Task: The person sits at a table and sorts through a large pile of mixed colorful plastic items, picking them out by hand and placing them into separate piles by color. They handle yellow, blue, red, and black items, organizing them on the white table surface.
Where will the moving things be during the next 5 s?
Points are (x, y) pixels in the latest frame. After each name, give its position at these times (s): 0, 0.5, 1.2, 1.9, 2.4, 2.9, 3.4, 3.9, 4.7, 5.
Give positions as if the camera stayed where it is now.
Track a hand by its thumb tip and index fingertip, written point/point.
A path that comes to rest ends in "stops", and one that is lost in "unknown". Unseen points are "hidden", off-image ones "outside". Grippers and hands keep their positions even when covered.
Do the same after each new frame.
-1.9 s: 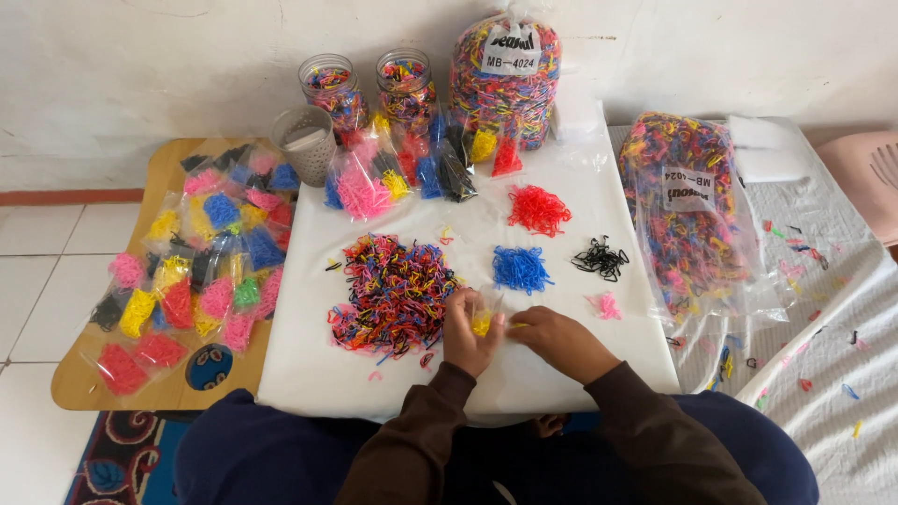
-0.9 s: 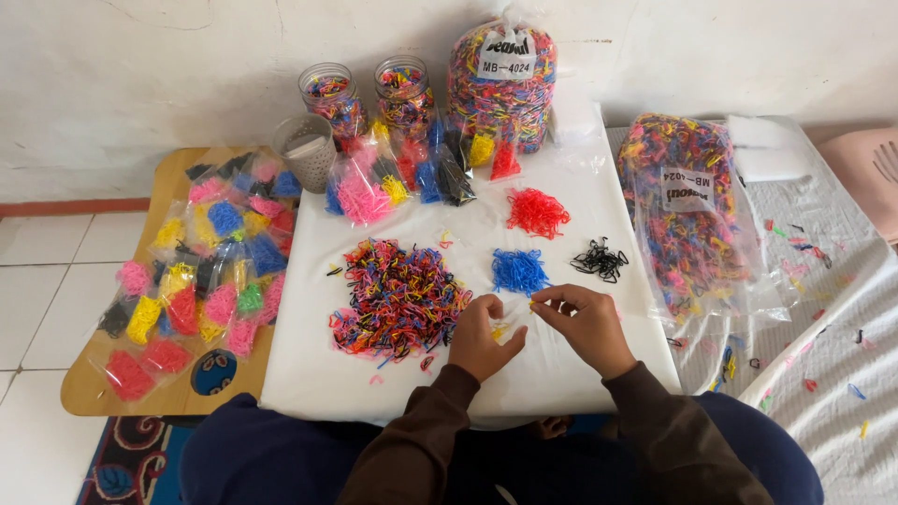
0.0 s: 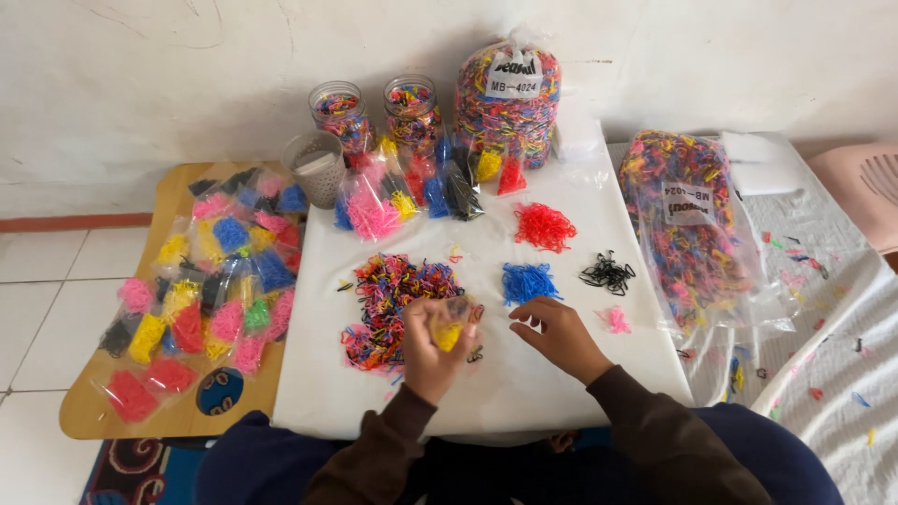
small clear bag of yellow rubber bands: (449, 328) (397, 323) (392, 318) (378, 312) (371, 306) (387, 317) (388, 320) (391, 312) (401, 316) (404, 318)
left hand: (475, 329)/(438, 308) (415, 322)/(392, 309) (413, 314)/(391, 301) (399, 305)/(370, 291) (390, 300)/(359, 286) (410, 313)/(380, 296) (413, 318)/(384, 299) (406, 320)/(380, 295) (414, 323)/(390, 302) (414, 329)/(392, 304)
right hand: (517, 328)/(512, 318) (468, 255)/(453, 248) (411, 285)/(398, 279) (400, 285)/(393, 283) (410, 291)/(408, 282) (403, 289)/(390, 286) (387, 314)/(382, 305) (387, 310)/(379, 296) (447, 297)/(444, 292) (427, 292)/(419, 291)

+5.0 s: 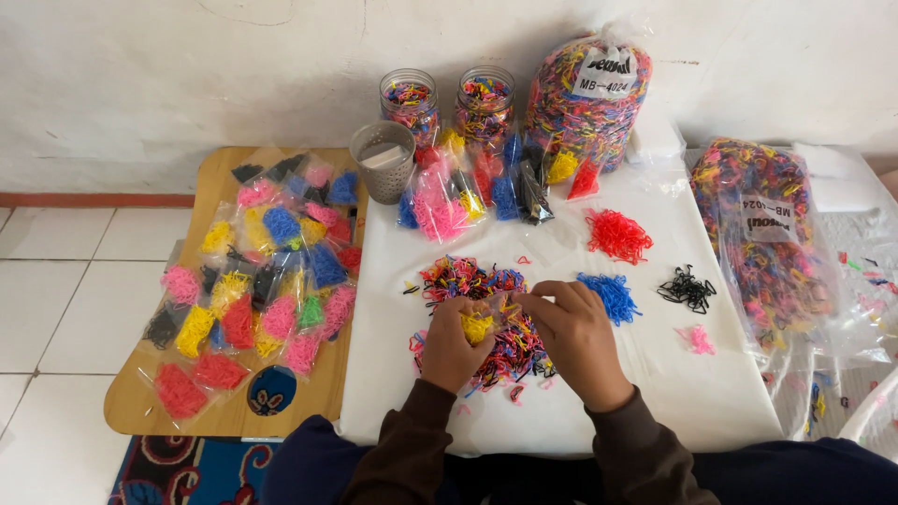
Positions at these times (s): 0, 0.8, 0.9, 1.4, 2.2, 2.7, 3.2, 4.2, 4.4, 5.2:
right hand: (532, 302)/(523, 300) (538, 325)/(533, 313) (546, 329)/(538, 312) (560, 343)/(551, 328) (562, 360)/(565, 357) (568, 355)/(572, 353) (538, 322)/(533, 312) (550, 375)/(554, 355) (568, 356)/(568, 350) (583, 357)/(583, 351)

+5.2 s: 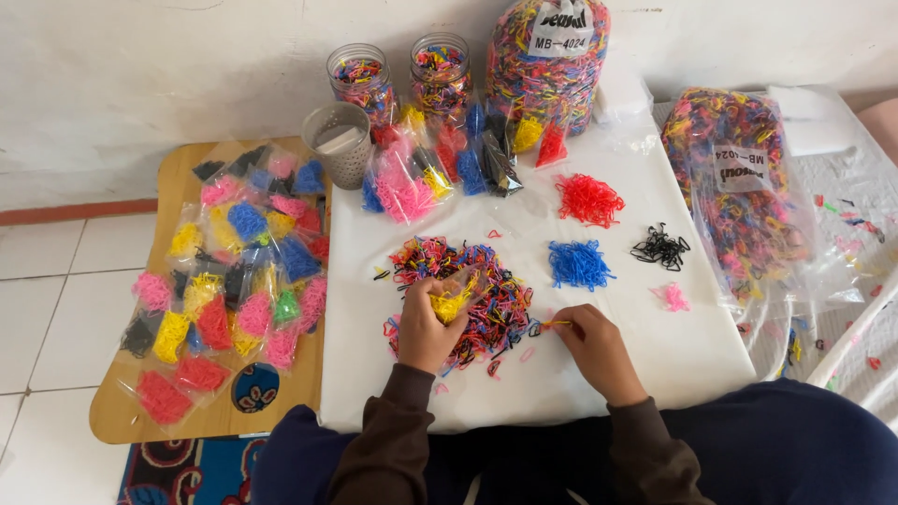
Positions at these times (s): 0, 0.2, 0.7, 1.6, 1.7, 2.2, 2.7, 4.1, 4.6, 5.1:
small clear bag of yellow rubber bands: (450, 302) (451, 301) (451, 301) (452, 302) (452, 301) (455, 305) (448, 299) (433, 295) stops
pile of mixed-color rubber bands: (459, 303) (459, 303) (459, 303) (459, 303) (459, 303) (459, 303) (459, 303) (472, 308) (476, 308) (478, 312)
yellow rubber band: (560, 323) (576, 321) (583, 331) (566, 339) (562, 341) (496, 290) hidden hidden hidden hidden
left hand: (460, 310)/(439, 288) (460, 311)/(439, 288) (459, 311)/(439, 287) (460, 312)/(440, 289) (460, 311)/(440, 289) (467, 315)/(446, 293) (463, 304)/(435, 285) (447, 298)/(424, 287) stops
right hand: (556, 326)/(556, 320) (576, 326)/(574, 325) (579, 331)/(578, 333) (576, 343)/(576, 352) (569, 345)/(571, 362) (506, 291)/(505, 287) (514, 275)/(502, 261) (550, 322)/(536, 316) (485, 358)/(476, 333) (522, 352)/(518, 320)

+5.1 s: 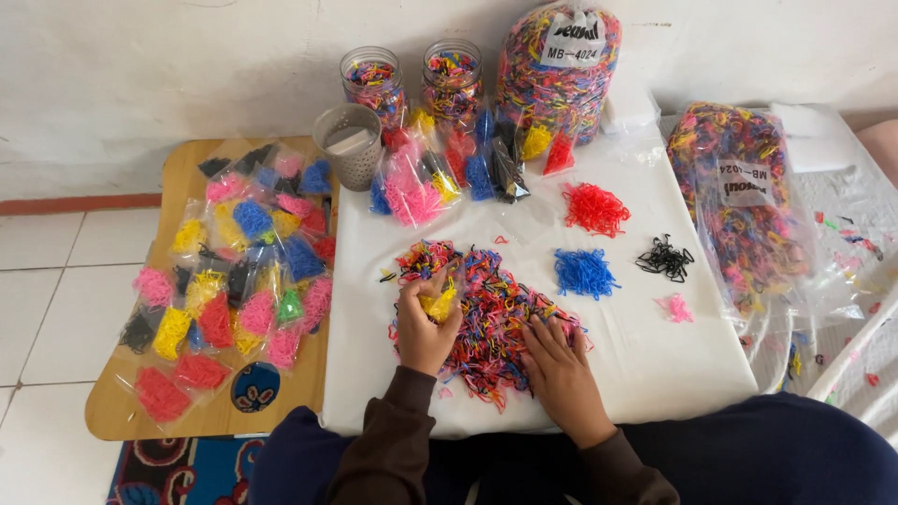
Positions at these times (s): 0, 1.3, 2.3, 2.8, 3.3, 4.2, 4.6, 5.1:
small clear bag of yellow rubber bands: (441, 300) (453, 306) (456, 309) stops
left hand: (454, 303)/(431, 290) (459, 312)/(441, 293) (468, 312)/(447, 297) (462, 313)/(446, 298) (474, 313)/(450, 299) stops
right hand: (526, 359)/(523, 328) (528, 314)/(527, 306) (522, 321)/(523, 312) (536, 322)/(534, 317) (528, 320)/(525, 314) (508, 327)/(506, 322) (522, 316)/(521, 316) (518, 302)/(515, 291)

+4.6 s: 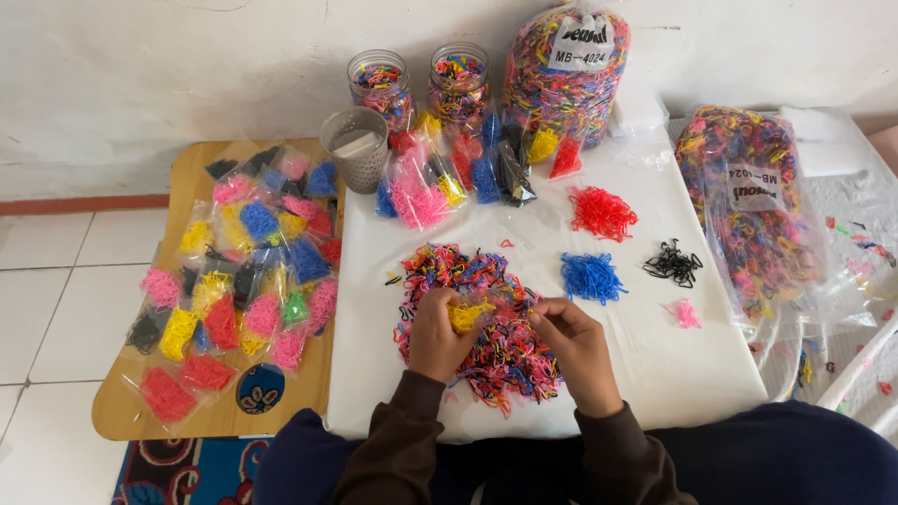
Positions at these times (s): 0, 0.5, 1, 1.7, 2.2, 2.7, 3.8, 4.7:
right hand: (530, 319)/(529, 319) (527, 305)/(523, 294) (533, 326)/(529, 317) (502, 310)/(502, 293) (541, 307)/(541, 296) (541, 310)/(535, 301) (515, 288)/(513, 281) (532, 292)/(526, 284)

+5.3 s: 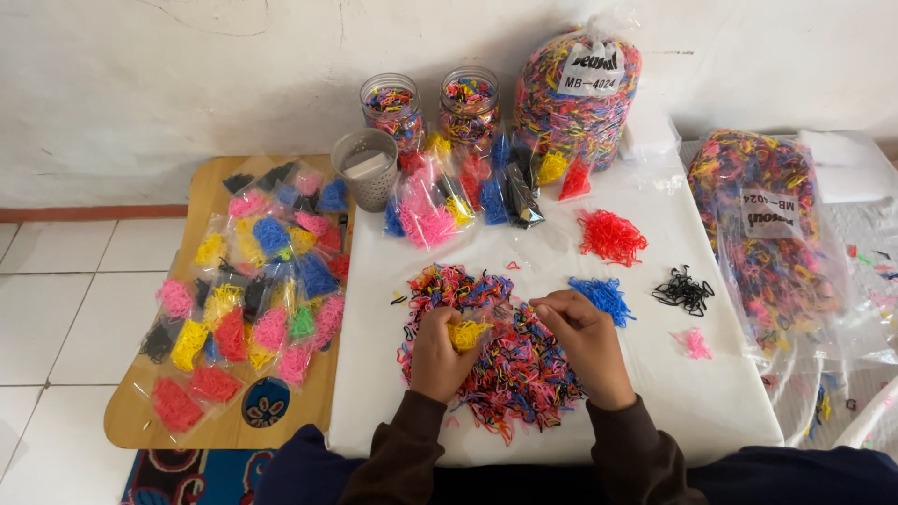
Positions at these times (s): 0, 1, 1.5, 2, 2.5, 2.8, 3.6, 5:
right hand: (540, 306)/(531, 306) (533, 317)/(531, 316) (521, 327)/(520, 316) (544, 316)/(539, 314) (499, 323)/(494, 319) (519, 329)/(513, 324) (538, 336)/(530, 326) (515, 324)/(515, 326)

